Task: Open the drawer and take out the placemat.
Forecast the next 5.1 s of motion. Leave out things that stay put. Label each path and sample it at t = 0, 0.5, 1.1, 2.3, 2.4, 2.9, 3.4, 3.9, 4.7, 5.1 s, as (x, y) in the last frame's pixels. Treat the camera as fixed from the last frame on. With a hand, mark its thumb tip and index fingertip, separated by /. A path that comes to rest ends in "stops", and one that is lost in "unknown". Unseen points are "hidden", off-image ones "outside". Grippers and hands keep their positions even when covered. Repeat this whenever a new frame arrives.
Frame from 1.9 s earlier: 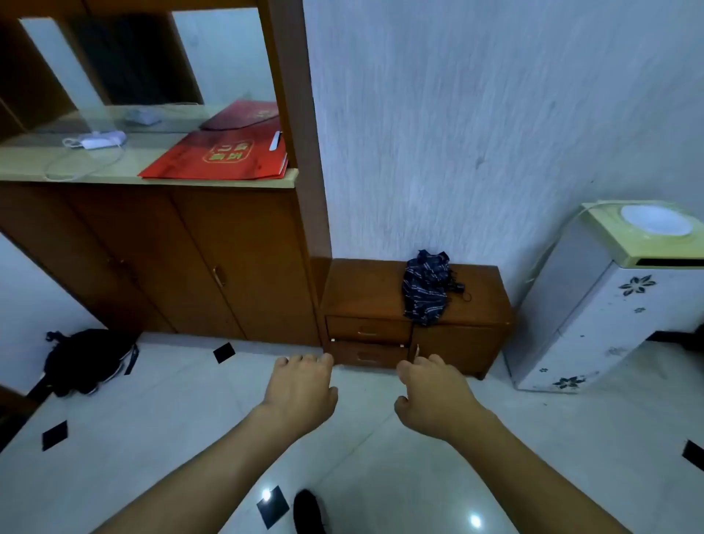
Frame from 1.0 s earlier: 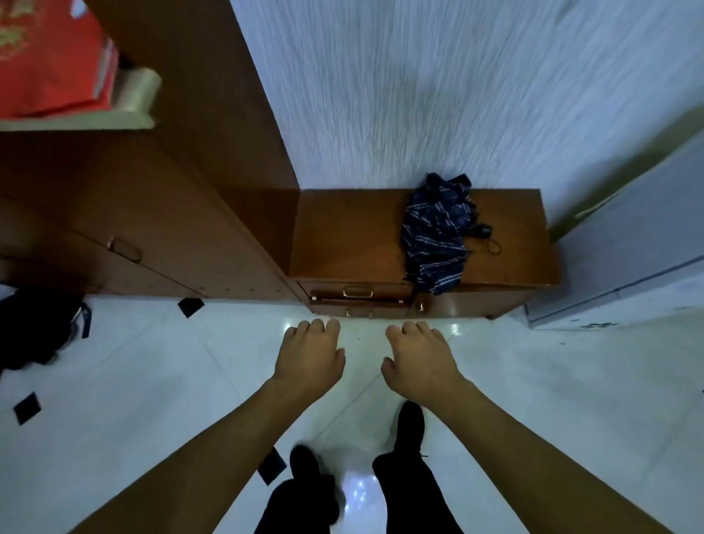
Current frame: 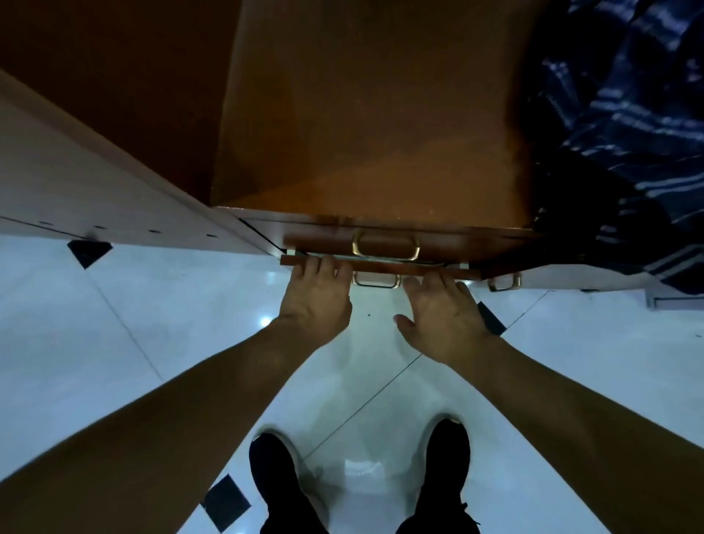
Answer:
wooden drawer with brass handle: (378, 269) (375, 268) (375, 339) (371, 367) (371, 367) (371, 367) (371, 367) (371, 367) (371, 367) hidden
green placemat with yellow and pink flowers: hidden hidden (371, 293) (367, 311) (366, 310) (371, 308) (399, 341) (385, 365) (364, 443) hidden
left hand: (340, 303)/(337, 272) (348, 288)/(344, 261) (330, 377)/(335, 359) (333, 336)/(300, 333) (331, 334)/(300, 334) (328, 334)/(319, 338) (345, 352)/(341, 369) (346, 385)/(327, 378) (275, 446)/(252, 445) unknown
right hand: (395, 313)/(407, 279) (384, 300)/(399, 265) (395, 383)/(401, 363) (403, 338)/(437, 339) unknown

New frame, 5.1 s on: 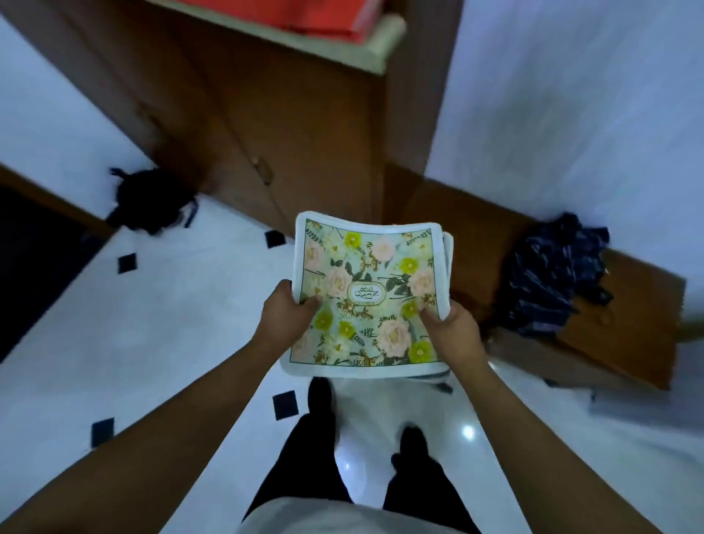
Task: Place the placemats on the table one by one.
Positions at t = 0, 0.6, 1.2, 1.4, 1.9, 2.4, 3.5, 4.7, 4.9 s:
green placemat with yellow and pink flowers: (366, 293) outside hidden hidden hidden hidden outside hidden hidden
left hand: (319, 295)/(304, 295) outside unknown
right hand: (419, 304)/(423, 310) outside outside unknown

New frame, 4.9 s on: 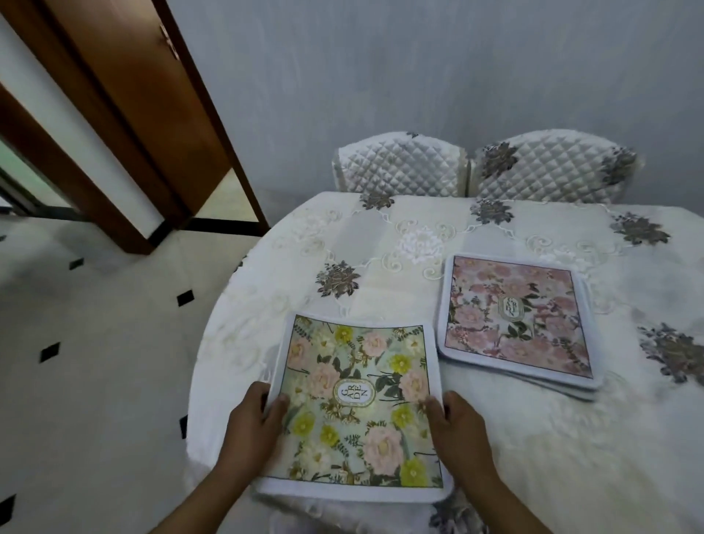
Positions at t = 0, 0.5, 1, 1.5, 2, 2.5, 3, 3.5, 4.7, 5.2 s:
green placemat with yellow and pink flowers: (354, 393) (324, 423) (325, 424) (325, 423) (323, 416) stops
left hand: (283, 396)/(275, 405) (250, 437)/(248, 419) (287, 482)/(284, 439) (283, 448)/(277, 411) (310, 370)/(314, 341) (282, 365)/(284, 336) (278, 389)/(275, 359) (264, 451)/(267, 419) outside (565, 454)/(541, 421)
right hand: (429, 397)/(446, 422) (384, 456)/(399, 463) (304, 488)/(319, 448) (338, 467)/(355, 431) (311, 377)/(325, 348) (393, 379)/(409, 351) (368, 408)/(385, 377) (353, 485)/(371, 456) outside outside

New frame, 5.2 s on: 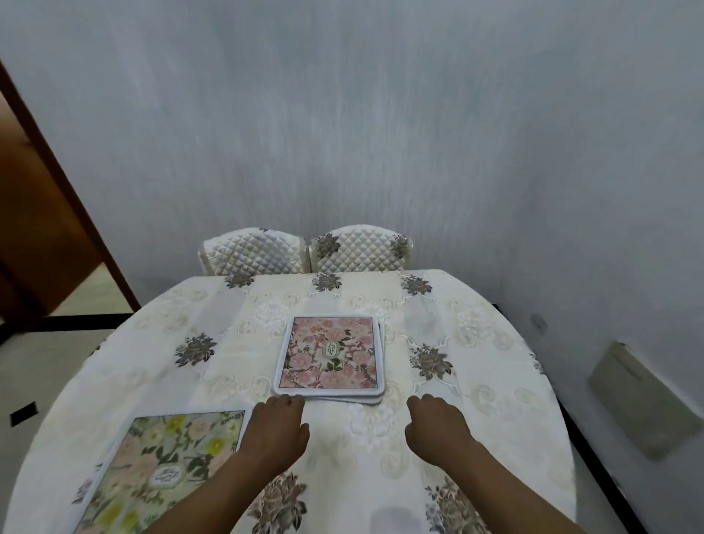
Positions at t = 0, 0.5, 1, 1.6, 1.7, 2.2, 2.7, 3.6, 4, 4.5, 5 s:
pink floral placemat: (331, 350) (331, 350) (332, 350) (343, 355) (354, 363) (417, 458) (421, 470) (419, 479) (411, 467) stops
left hand: (306, 421)/(299, 407) (295, 390)/(291, 382) (300, 371)/(286, 365) (299, 349)/(295, 357) (308, 358)/(305, 366) (366, 470)/(362, 481) (367, 487)/(364, 501) (404, 423)/(389, 402) (388, 438)/(377, 408) (409, 495)/(396, 465) (403, 522)/(382, 485)
right hand: (415, 422)/(418, 418) (388, 384)/(390, 381) (373, 363)/(382, 367) (383, 350)/(389, 365) (400, 363)/(406, 378) (481, 463)/(489, 473) (489, 478)/(494, 486) (409, 424)/(411, 401) (444, 423)/(442, 398) (411, 489)/(407, 453) (450, 504)/(450, 466)

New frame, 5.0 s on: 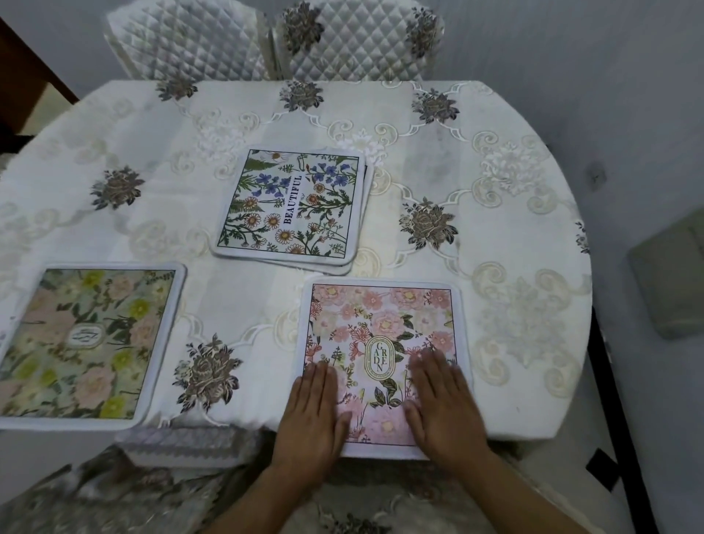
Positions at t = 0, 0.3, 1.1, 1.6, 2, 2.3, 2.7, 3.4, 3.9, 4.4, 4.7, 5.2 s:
white wildflower BEAUTIFUL placemat: (292, 201) (292, 201) (292, 201) (292, 201) (310, 214) (316, 214) (330, 225) (435, 245) (620, 295) (646, 237) (619, 188) (536, 125)
left hand: (346, 412)/(329, 370) (343, 417)/(324, 375) (342, 299)/(318, 268) (248, 247)/(226, 235) (226, 225)/(216, 229) (222, 217)/(216, 223) (214, 201)/(214, 215) (344, 297)/(336, 327) outside outside outside (702, 62)/(693, 84)
right hand: (407, 400)/(418, 358) (428, 401)/(442, 361) (415, 287)/(433, 256) (395, 277)/(405, 263) (338, 228)/(355, 232) (336, 210)/(345, 222) (361, 212)/(363, 232) (668, 341)/(661, 382) outside outside outside outside

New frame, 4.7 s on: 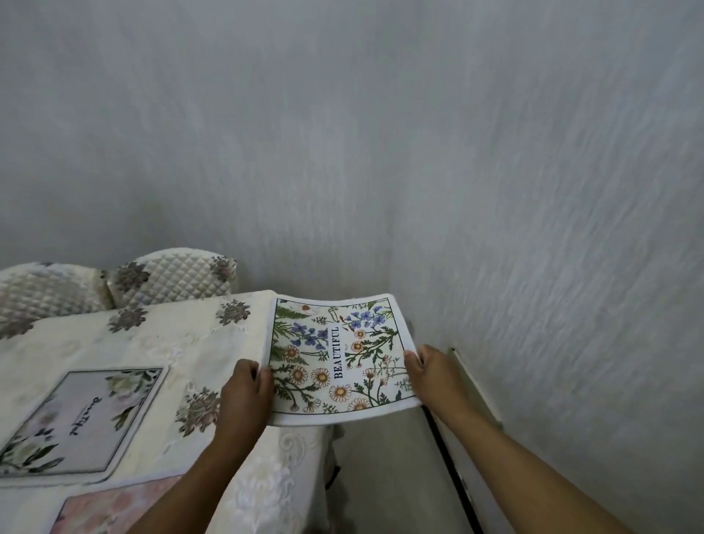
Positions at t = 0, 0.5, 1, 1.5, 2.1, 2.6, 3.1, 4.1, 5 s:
white wildflower BEAUTIFUL placemat: (338, 355) (315, 288) (280, 254) (242, 218) (208, 215) (176, 243) (185, 262) (223, 307) (226, 312)
left hand: (264, 367)/(260, 381) (265, 307)/(265, 316) (243, 273)/(247, 281) (215, 235)/(220, 241) (215, 238)/(224, 240) (205, 262)/(212, 263) (231, 264)/(236, 263) (266, 300)/(266, 293) (247, 319)/(258, 330)
right hand: (408, 351)/(417, 373) (365, 278)/(376, 288) (313, 241)/(323, 250) (272, 212)/(281, 218) (204, 216)/(217, 213) (157, 249)/(167, 243) (147, 287)/(148, 278) (188, 310)/(188, 307) (212, 320)/(201, 337)

